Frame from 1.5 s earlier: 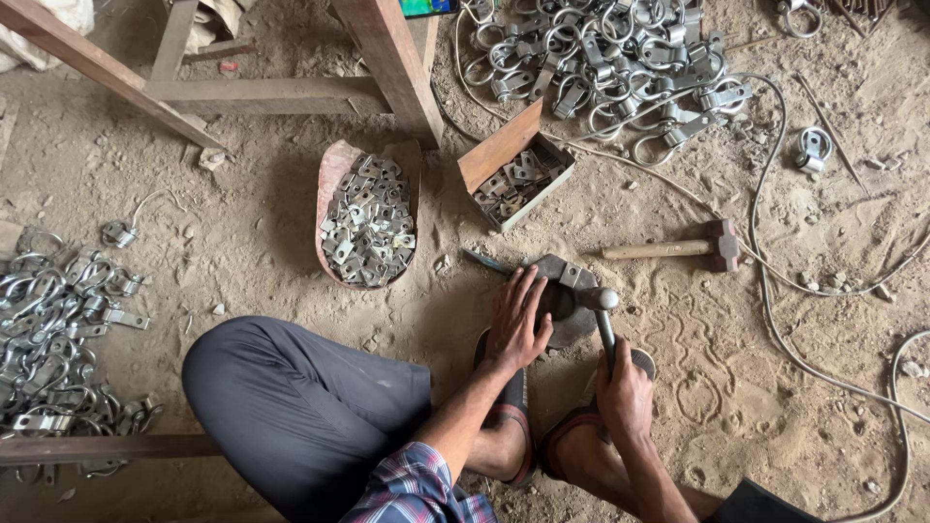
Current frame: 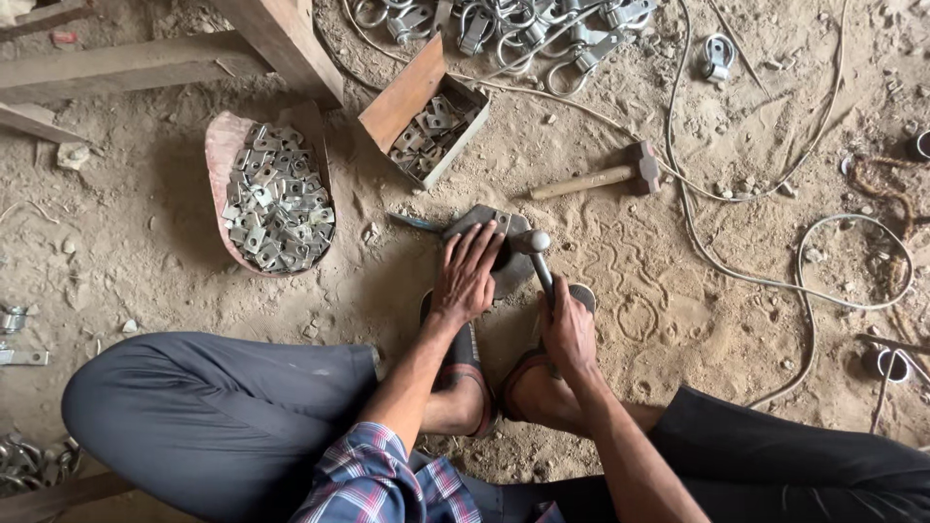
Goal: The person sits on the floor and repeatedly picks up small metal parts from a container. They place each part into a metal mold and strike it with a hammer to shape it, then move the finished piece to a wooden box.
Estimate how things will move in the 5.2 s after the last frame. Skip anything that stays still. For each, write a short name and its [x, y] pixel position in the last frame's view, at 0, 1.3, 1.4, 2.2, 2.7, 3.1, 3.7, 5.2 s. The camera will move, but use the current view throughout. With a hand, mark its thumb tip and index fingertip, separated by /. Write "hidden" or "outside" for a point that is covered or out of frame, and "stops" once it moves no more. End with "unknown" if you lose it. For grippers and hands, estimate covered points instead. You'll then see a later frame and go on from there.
ball-peen hammer with dark handle: [542, 270] [538, 259] [537, 262] [540, 249] [544, 226] [525, 228] [544, 232] [528, 241]
small metal bracket with hole: [501, 222] [501, 222] [501, 222] [501, 222] [501, 222] [501, 222] [501, 222] [489, 203]
left hand: [486, 272]/[495, 232] [487, 274]/[492, 233] [487, 273]/[494, 234] [488, 269]/[493, 228] [489, 266]/[475, 215] [490, 263]/[475, 215] [494, 237]/[502, 196] [489, 224]/[490, 191]
right hand: [544, 295]/[556, 272] [535, 288]/[540, 246] [536, 293]/[540, 251] [539, 286]/[543, 244] [540, 258]/[545, 223] [529, 272]/[526, 234] [541, 270]/[550, 224] [527, 273]/[533, 235]

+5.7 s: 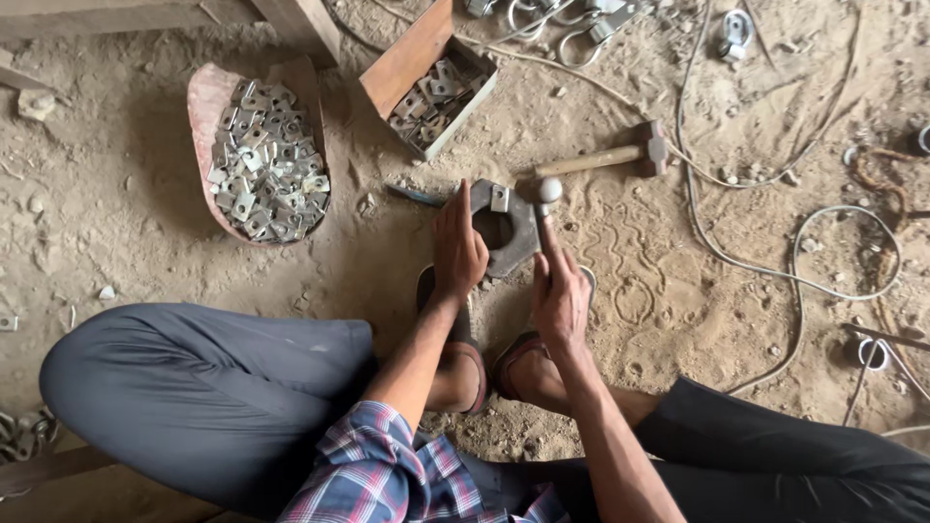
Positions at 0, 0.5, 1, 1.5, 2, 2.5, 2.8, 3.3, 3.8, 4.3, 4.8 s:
ball-peen hammer with dark handle: [546, 221] [514, 223] [523, 282] [523, 285] [509, 275] [504, 274] [505, 276] [506, 276] [506, 276] [506, 276] [493, 264]
small metal bracket with hole: [500, 199] [500, 199] [474, 193] hidden hidden hidden hidden hidden hidden hidden hidden
small metal bracket with hole: hidden hidden hidden hidden hidden hidden hidden hidden [274, 103] [448, 154] [436, 199]
left hand: [471, 229]/[461, 183] [478, 232]/[468, 182] [488, 212]/[481, 201] [398, 95]/[395, 96] [233, 171]/[207, 149] [281, 181]/[230, 136] [274, 202]/[209, 162] [221, 146]/[228, 155] [283, 111]/[274, 92] [452, 177]/[446, 140] [445, 214]/[444, 197]
right hand: [540, 254]/[549, 220] [524, 261]/[523, 217] [529, 302]/[534, 254] [526, 288]/[532, 253] [517, 287]/[543, 246] [510, 291]/[532, 249] [511, 291]/[531, 249] [509, 290]/[529, 250] [510, 290]/[530, 250] [511, 288]/[517, 251] [505, 287]/[542, 246]

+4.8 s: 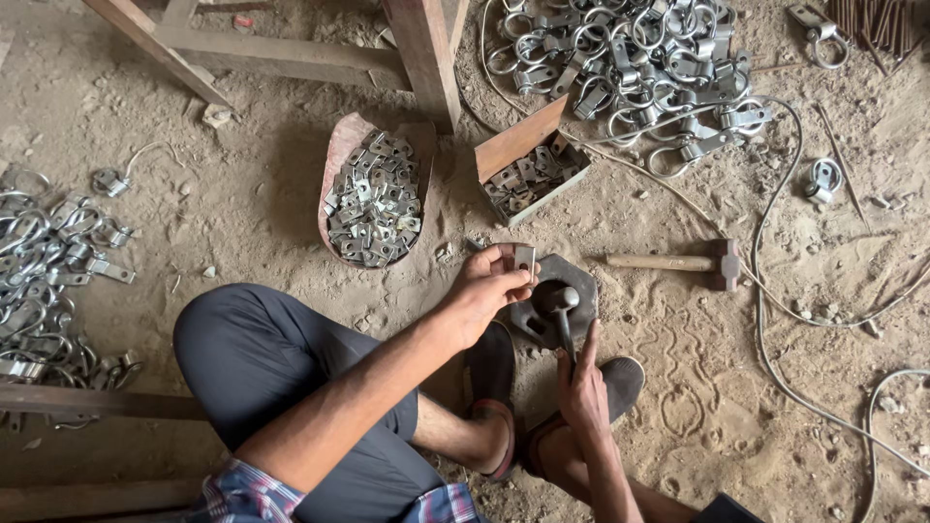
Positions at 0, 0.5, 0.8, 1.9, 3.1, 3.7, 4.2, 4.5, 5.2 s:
ball-peen hammer with dark handle: [564, 325] [566, 328] [566, 326] [599, 319] [580, 373] stops
small metal bracket with hole: [523, 260] [526, 263] [544, 281] [534, 265] hidden hidden hidden hidden hidden
left hand: [528, 274]/[530, 260] [525, 271]/[533, 262] [544, 288]/[552, 281] [531, 275]/[540, 266] [637, 505]/[646, 466] [640, 511]/[646, 493] outside/[657, 499] outside/[670, 508] outside
right hand: [563, 356]/[606, 325] [562, 358]/[618, 335] [561, 360]/[615, 331] [588, 344]/[641, 317] [658, 254]/[682, 240] [670, 254]/[702, 242] [754, 231]/[779, 237] [863, 290]/[847, 297] [915, 401]/[892, 384]

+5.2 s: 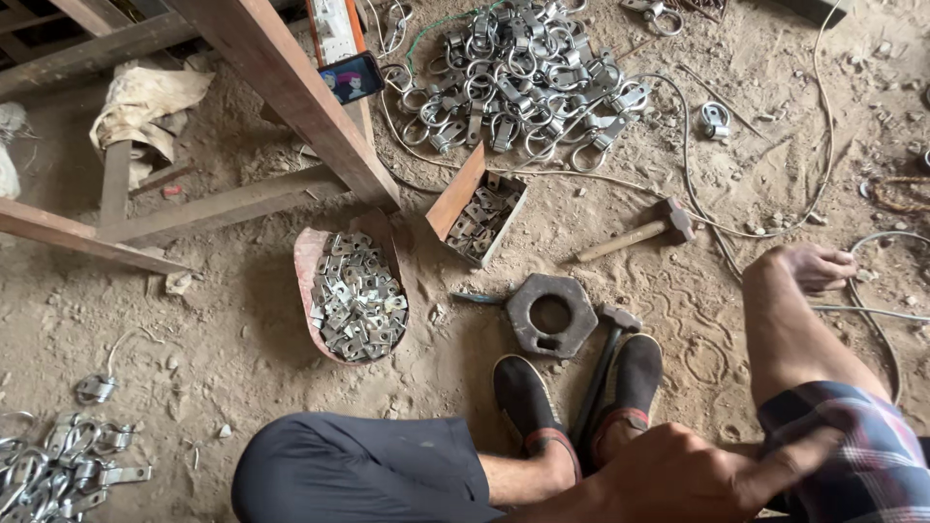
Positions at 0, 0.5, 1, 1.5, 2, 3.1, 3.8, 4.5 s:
small sledgehammer with wooden handle: [636, 237] [636, 237] [636, 237] [636, 237] [636, 237] [636, 237] [639, 221] [710, 195]
small metal bracket with hole: hidden hidden [617, 333] hidden hidden hidden [553, 327] [558, 336]
left hand: [788, 522]/[802, 438] [702, 488]/[724, 439] [637, 338]/[633, 334] [492, 267]/[493, 265] [497, 254]/[500, 255] [540, 342]/[526, 328] [561, 329]/[552, 322] [568, 341]/[558, 326]
right hand: [889, 248]/[865, 243] [886, 254]/[859, 243] [728, 208]/[699, 200] outside/[500, 497] outside [619, 256]/[620, 223] [588, 244]/[577, 240] [722, 178]/[717, 169]

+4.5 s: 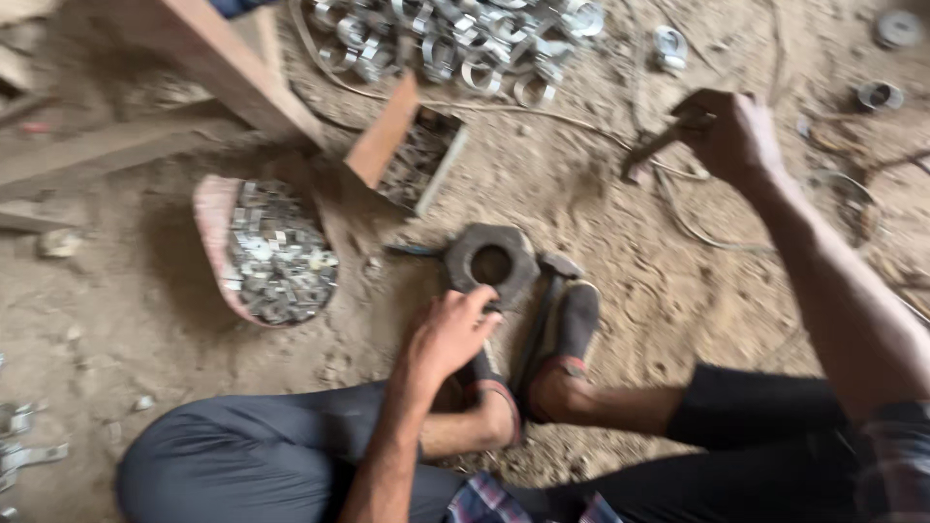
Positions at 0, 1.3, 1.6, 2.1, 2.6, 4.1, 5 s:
small sledgehammer with wooden handle: [664, 142] [591, 251] [606, 248] [627, 240] [618, 237] [577, 250] [580, 246]
small metal bracket with hole: [491, 309] [504, 322] hidden hidden hidden [499, 321] [476, 280]
left hand: [501, 316]/[491, 298] [514, 347]/[507, 337] [509, 352]/[507, 343] [509, 354]/[500, 336] [507, 351]/[502, 337] [506, 356]/[500, 335] [479, 281]/[477, 269]
right hand: [679, 126]/[676, 114] [602, 253]/[597, 232] [611, 249]/[603, 228] [604, 243]/[603, 226] [596, 239]/[596, 221] [589, 254]/[592, 227] [588, 245]/[590, 217]

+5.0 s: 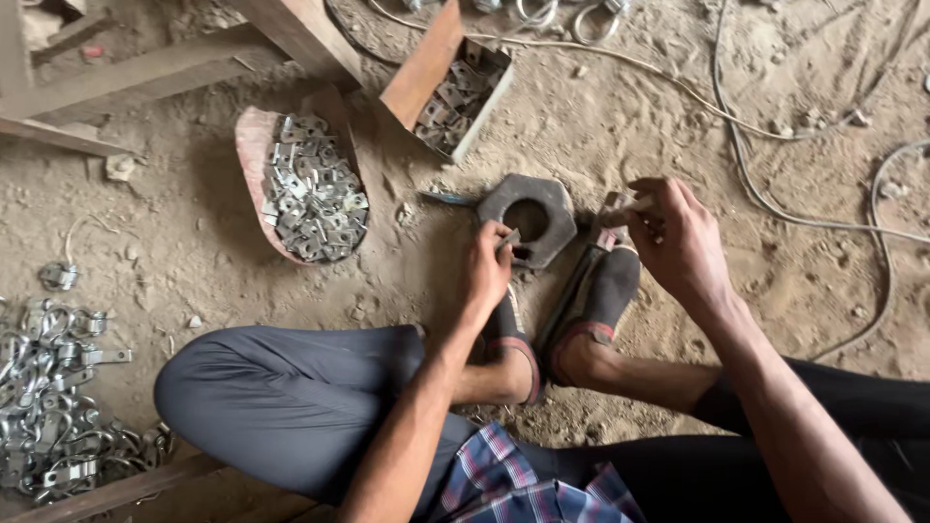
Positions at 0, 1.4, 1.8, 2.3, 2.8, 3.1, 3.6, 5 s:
small sledgehammer with wooden handle: [622, 216] [640, 214] [644, 211] [659, 219] [691, 225] [675, 229] [673, 229] [569, 233]
small metal bracket with hole: [509, 240] [540, 235] [549, 226] [552, 222] [542, 217] [537, 220] [537, 220] [506, 265]
left hand: [512, 242]/[511, 229] [536, 234]/[532, 215] [555, 230]/[545, 206] [562, 230]/[544, 207] [551, 226]/[532, 197] [543, 229]/[519, 197] [534, 227]/[516, 198] [503, 294]/[499, 271]
right hand: [633, 216]/[641, 185] [638, 214]/[643, 198] [641, 213]/[648, 197] [692, 216]/[694, 218] [713, 239]/[719, 258] [687, 242]/[671, 223] [688, 235]/[661, 220] [569, 251]/[591, 252]

